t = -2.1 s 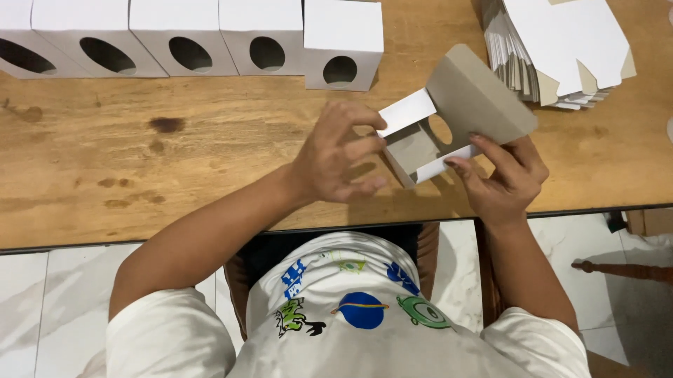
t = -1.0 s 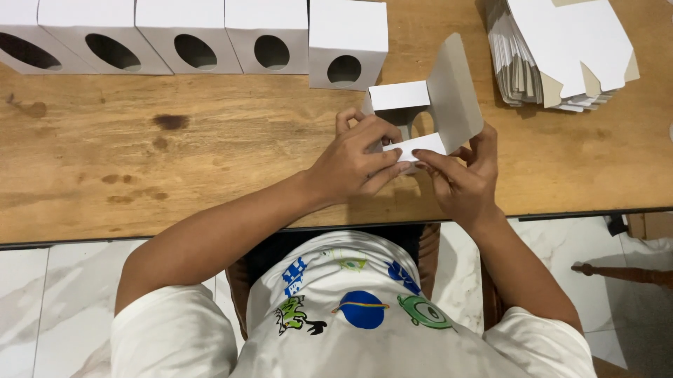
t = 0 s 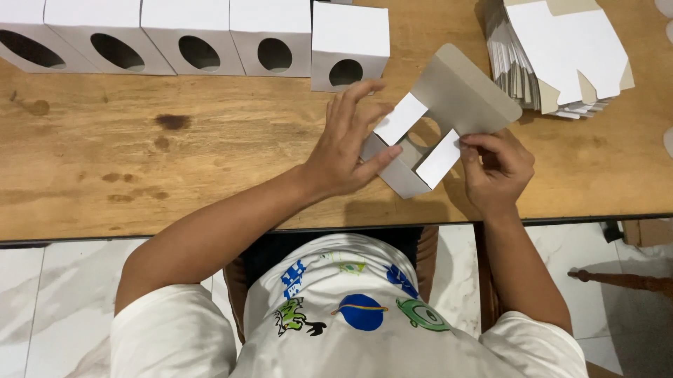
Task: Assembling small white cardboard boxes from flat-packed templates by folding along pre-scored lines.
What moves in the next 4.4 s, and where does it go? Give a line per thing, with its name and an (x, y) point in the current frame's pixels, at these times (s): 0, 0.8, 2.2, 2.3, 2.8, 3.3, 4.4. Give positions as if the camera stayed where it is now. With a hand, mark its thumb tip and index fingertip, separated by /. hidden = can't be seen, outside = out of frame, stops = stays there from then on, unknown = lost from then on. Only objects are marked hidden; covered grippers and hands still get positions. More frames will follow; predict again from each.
white cardboard box with oval window: (419, 147) (407, 164) (410, 180) (411, 180) (429, 174) (415, 179) (420, 131)
left hand: (398, 147)/(395, 116) (392, 151)/(400, 114) (423, 146)/(422, 147) (426, 138)/(425, 137) (464, 145)/(457, 93) (419, 181)/(440, 125) (401, 122)/(412, 97)
right hand: (466, 139)/(470, 138) (442, 152)/(448, 124) (443, 128)/(440, 137) (443, 130)/(441, 136) (456, 138)/(451, 135) (444, 152)/(446, 138) (445, 140)/(444, 121)

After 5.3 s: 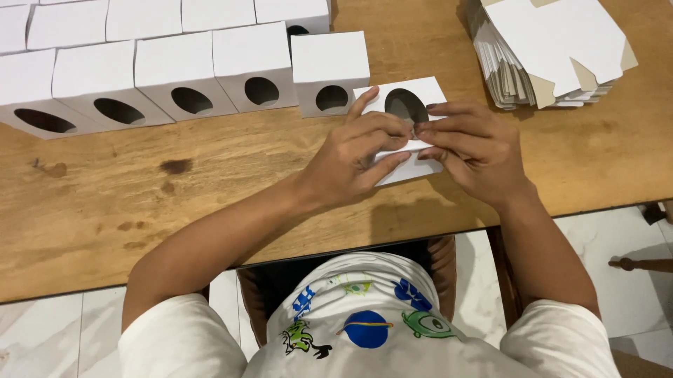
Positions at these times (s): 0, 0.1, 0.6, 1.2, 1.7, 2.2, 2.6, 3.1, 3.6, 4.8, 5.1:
white cardboard box with oval window: (406, 131) (403, 132) (391, 141) (396, 141) (397, 146) (395, 139) (410, 111) (406, 88) (397, 52) (300, 22) (300, 22)
white cardboard box with oval window: (330, 75) (330, 75) (330, 75) (330, 75) (330, 75) (330, 75) (331, 75) (329, 59) (249, 67) stops
left hand: (409, 155)/(406, 148) (407, 153)/(403, 148) (370, 107)/(376, 109) (392, 175)/(373, 101) (378, 154)/(395, 124) (375, 166)/(389, 138) (388, 149)/(380, 120) (364, 125)/(358, 101) (352, 119)/(342, 111) (346, 138)/(343, 125) (479, 130)/(487, 91)
right hand: (418, 145)/(419, 137) (422, 141)/(420, 132) (407, 171)/(400, 152) (415, 140)/(409, 128) (414, 170)/(400, 162) (474, 117)/(448, 112) (462, 118)/(439, 109) (409, 128)/(438, 84) (424, 70)/(414, 37) (384, 92)/(374, 59) (526, 75)/(546, 52)

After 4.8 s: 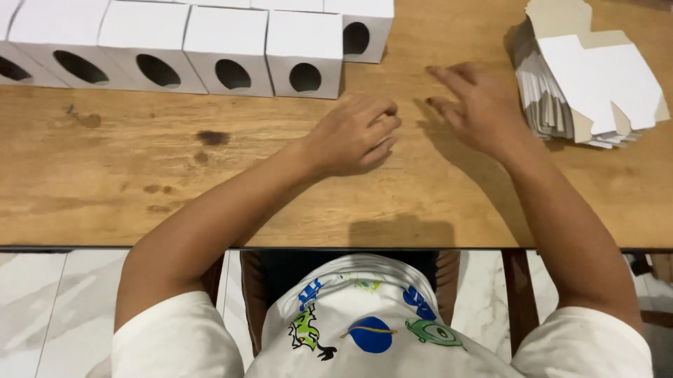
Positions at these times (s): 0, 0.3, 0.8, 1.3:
flat white cardboard box template: (599, 82) (599, 82) (648, 80) (473, 119)
left hand: (396, 137)/(395, 125) (518, 154)/(531, 118) (588, 125)/(579, 79) (458, 82)/(476, 46)
right hand: (434, 102)/(430, 68) (566, 110)/(588, 92) outside (486, 153)/(513, 82)

